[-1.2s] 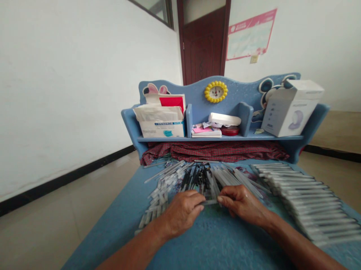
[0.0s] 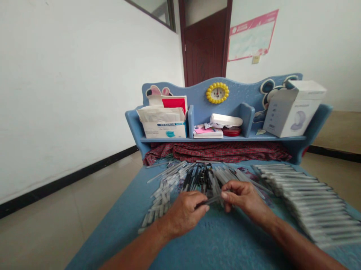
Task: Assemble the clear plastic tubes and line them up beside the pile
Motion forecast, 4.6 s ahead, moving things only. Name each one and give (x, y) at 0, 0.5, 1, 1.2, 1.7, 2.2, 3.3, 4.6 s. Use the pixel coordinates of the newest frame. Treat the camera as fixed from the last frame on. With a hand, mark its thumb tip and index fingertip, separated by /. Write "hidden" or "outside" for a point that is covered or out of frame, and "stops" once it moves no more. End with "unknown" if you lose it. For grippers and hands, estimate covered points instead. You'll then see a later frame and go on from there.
clear plastic pen tube: (214, 199) (223, 187) (228, 183) (231, 180) (232, 182) (228, 184) (234, 186) (233, 185)
left hand: (208, 208)/(209, 208) (199, 188)/(203, 186) (198, 192)/(205, 186) (198, 192)/(205, 193) (201, 189)/(203, 190) (204, 191)/(205, 188) (198, 193)/(200, 192) (187, 185)/(188, 187)
right hand: (220, 194)/(221, 198) (226, 187)/(227, 185) (230, 182)/(231, 183) (231, 180)/(232, 180) (233, 180)/(235, 180) (233, 181)/(235, 183) (232, 183)/(235, 185) (234, 181)/(237, 185)

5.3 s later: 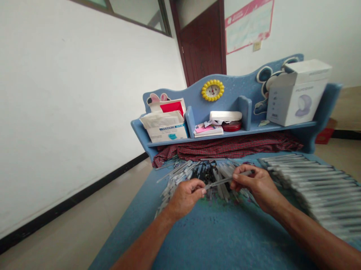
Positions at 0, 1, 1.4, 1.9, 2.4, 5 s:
clear plastic pen tube: (228, 180) (228, 184) (227, 187) (222, 181) (217, 181) hidden
translucent pen cap: (205, 188) (215, 192) (215, 193) (211, 187) (210, 186) hidden
left hand: (204, 192)/(207, 192) (212, 197)/(213, 200) (211, 199)/(213, 202) (209, 191)/(211, 194) (209, 189)/(210, 192) unknown
right hand: (231, 175)/(235, 178) (231, 176)/(231, 180) (230, 178)/(230, 182) (230, 172)/(229, 176) (226, 180)/(225, 174) unknown

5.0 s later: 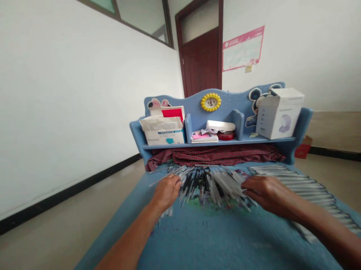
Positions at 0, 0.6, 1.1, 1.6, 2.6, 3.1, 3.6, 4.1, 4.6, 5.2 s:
clear plastic pen tube: hidden hidden hidden hidden (211, 208) (213, 219) (216, 213) (215, 215) (215, 214) hidden

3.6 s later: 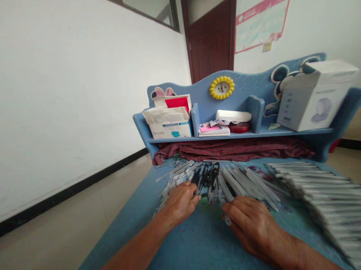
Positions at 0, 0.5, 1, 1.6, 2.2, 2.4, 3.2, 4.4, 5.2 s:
thin pen refill: hidden hidden hidden (194, 184) (207, 182) (212, 184) (214, 188) (215, 189) hidden
left hand: (198, 197)/(195, 198) (193, 200)/(192, 206) (191, 203)/(192, 207) (186, 187)/(186, 193) (192, 185)/(192, 188) (195, 188)/(194, 190) (198, 191)/(196, 194) (198, 189)/(198, 192) (225, 217)/(216, 218)
right hand: (230, 219)/(222, 217) (230, 221)/(225, 225) (230, 220)/(226, 225) (240, 196)/(233, 193) (252, 186)/(244, 185) (253, 186)/(244, 183) (253, 188)/(243, 185) (249, 192)/(239, 188) (233, 215)/(222, 209)

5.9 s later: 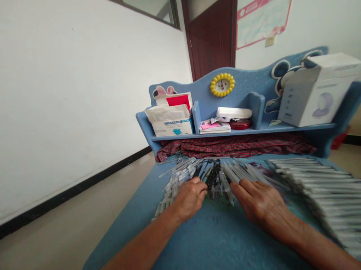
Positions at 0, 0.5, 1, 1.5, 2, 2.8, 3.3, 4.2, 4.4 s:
small black pen tip: (204, 189) (205, 187) (218, 193) (219, 194) (220, 195) (220, 197) hidden hidden hidden
left hand: (206, 191)/(207, 195) (208, 190)/(209, 192) (221, 197)/(219, 193) (222, 199)/(220, 196) (220, 199)/(220, 199) (220, 200)/(220, 202) (220, 203)/(220, 201) (221, 200)/(219, 205) (221, 201)/(218, 208)
right hand: (240, 193)/(230, 189) (241, 193)/(231, 189) (239, 197)/(229, 192) (237, 198)/(228, 192) (236, 201)/(228, 195) (234, 203)/(230, 200) (234, 204)/(230, 203) (235, 204)/(232, 206) (235, 205)/(232, 206)

